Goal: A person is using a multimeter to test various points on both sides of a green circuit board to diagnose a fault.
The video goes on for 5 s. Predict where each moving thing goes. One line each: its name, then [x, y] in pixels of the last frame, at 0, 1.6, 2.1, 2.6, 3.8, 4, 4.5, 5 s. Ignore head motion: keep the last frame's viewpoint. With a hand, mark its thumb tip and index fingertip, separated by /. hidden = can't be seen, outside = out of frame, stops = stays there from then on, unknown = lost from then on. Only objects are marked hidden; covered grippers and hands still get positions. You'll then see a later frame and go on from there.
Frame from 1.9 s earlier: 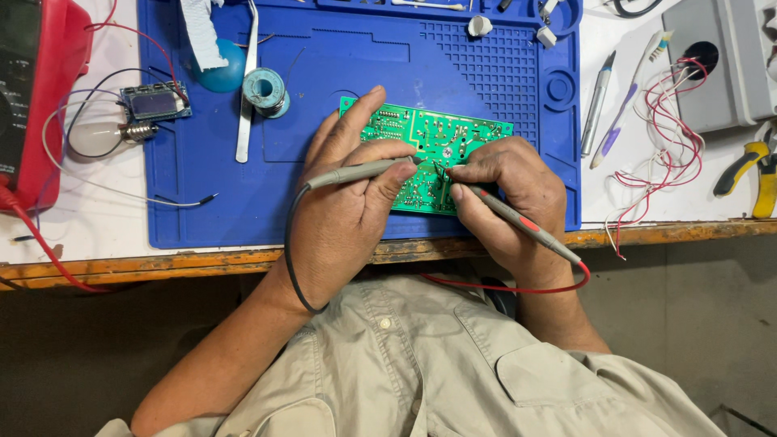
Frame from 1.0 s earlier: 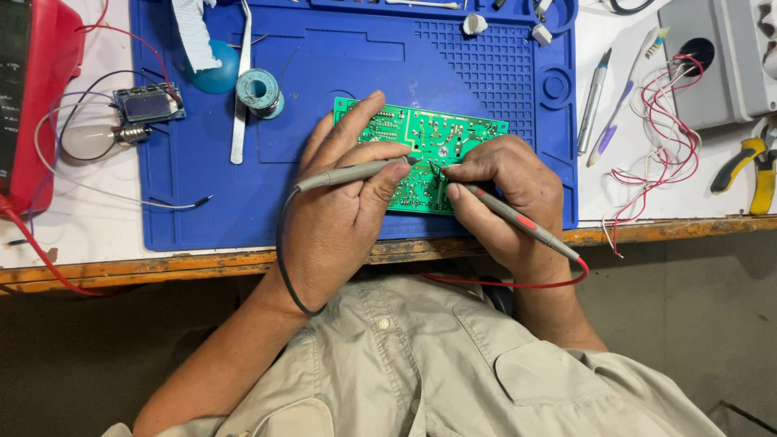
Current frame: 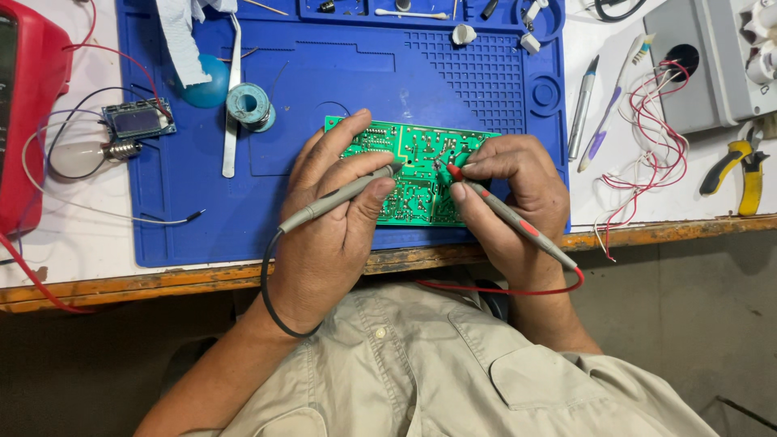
green circuit board: [409, 171] [409, 171] [409, 171] [414, 174] [409, 170] [404, 169] [388, 153] [391, 163]
grey multimeter probe with black lead: [338, 197] [321, 234] [307, 347] hidden [165, 43] stops
grey and red multimeter probe with red lead: [512, 218] [524, 231] [348, 302] hidden [122, 27] stops
left hand: [384, 180]/[393, 157] [353, 206]/[361, 170] [339, 334]/[344, 291] unknown
right hand: [458, 181]/[470, 177] [504, 180]/[507, 165] [375, 319]/[375, 286] [463, 222]/[492, 123] [450, 226]/[485, 138] [445, 222]/[485, 131] [434, 201]/[474, 111] [440, 207]/[474, 120]

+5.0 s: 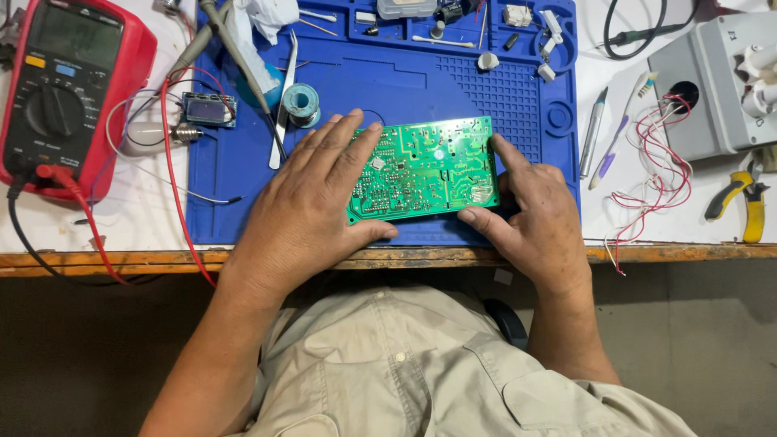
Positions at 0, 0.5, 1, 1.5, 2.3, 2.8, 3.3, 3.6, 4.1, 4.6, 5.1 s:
left hand: [393, 237]/[376, 127] [389, 236]/[372, 128] [383, 233]/[377, 130] [386, 234]/[375, 128] [385, 234]/[373, 129] [385, 236]/[372, 129] [384, 235]/[370, 130] [383, 233]/[370, 125] [384, 231]/[369, 124] [382, 235]/[369, 127] [379, 229]/[370, 131]

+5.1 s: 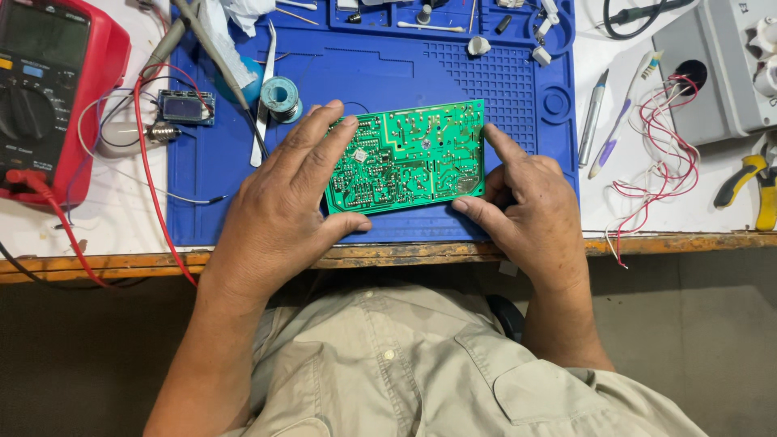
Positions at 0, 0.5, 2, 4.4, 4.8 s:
left hand: [366, 226]/[350, 124] [369, 222]/[356, 127] [148, 31]/outside [405, 229]/[369, 114] [399, 215]/[362, 112]
right hand: [455, 202]/[487, 128] [454, 203]/[484, 129] [475, 191]/[504, 127] outside/[701, 3] [586, 172]/[586, 162]

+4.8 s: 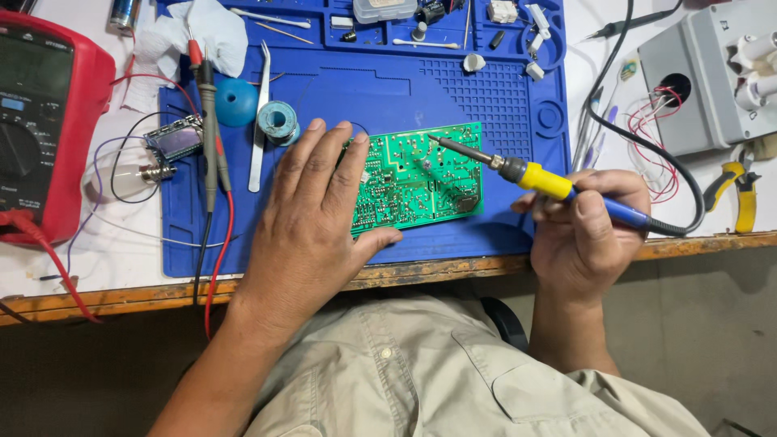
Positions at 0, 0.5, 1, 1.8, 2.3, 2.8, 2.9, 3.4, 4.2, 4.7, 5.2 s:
yellow and blue soldering iron: [546, 182] [532, 181] [531, 178] [538, 161] [541, 153] [540, 152] [540, 152] [531, 163] [528, 191] [516, 210] [510, 215]
right hand: [585, 197]/[584, 184] [573, 192]/[567, 182] [567, 189]/[561, 184] [575, 163]/[571, 163] [576, 153]/[569, 152] [576, 154]/[570, 152] [576, 153]/[570, 152] [572, 165]/[567, 163] [558, 217]/[566, 195] [528, 236]/[535, 226] [522, 242]/[525, 237]

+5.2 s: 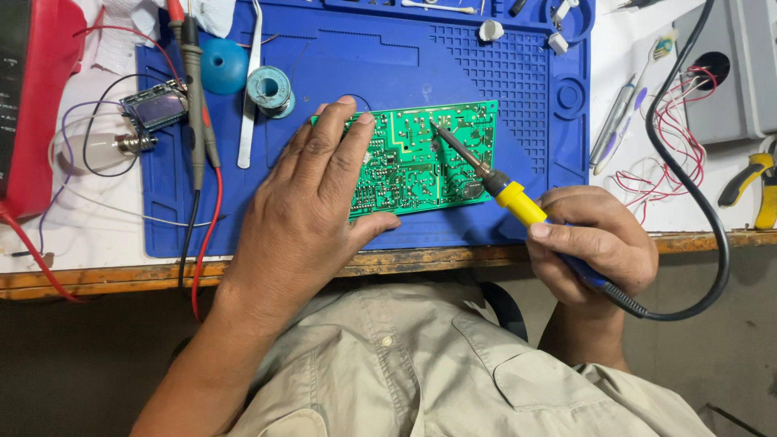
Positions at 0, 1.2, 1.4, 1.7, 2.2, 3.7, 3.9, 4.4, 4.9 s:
left hand: [397, 224]/[365, 122] [398, 223]/[369, 131] [398, 224]/[368, 130] [398, 223]/[368, 132] [398, 224]/[371, 130] [397, 225]/[372, 136] stops
right hand: [533, 235]/[537, 230] [541, 234]/[552, 216] [540, 239]/[552, 221] [530, 237]/[539, 219] [530, 234]/[539, 219] [535, 229]/[545, 215] [533, 228]/[542, 215] [533, 227]/[544, 216] [536, 227]/[548, 216]

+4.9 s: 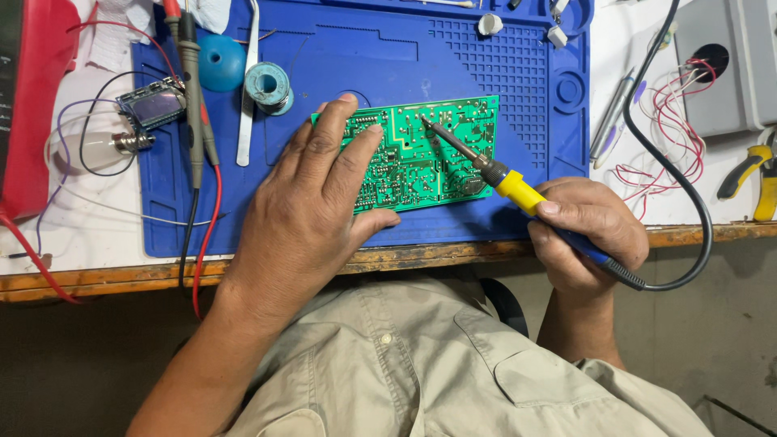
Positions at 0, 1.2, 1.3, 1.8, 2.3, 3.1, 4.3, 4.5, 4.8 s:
yellow and blue soldering iron: [522, 193] [544, 168] [550, 167] [555, 146] [559, 124] [564, 87] [544, 177] [542, 185] [536, 185]
right hand: [537, 222]/[549, 210] [591, 188]/[584, 170] [595, 187]/[585, 169] [608, 153]/[590, 145] [611, 120]/[596, 115] [617, 72]/[599, 66] [572, 184]/[558, 166] [570, 194]/[557, 176] [563, 193]/[552, 177]

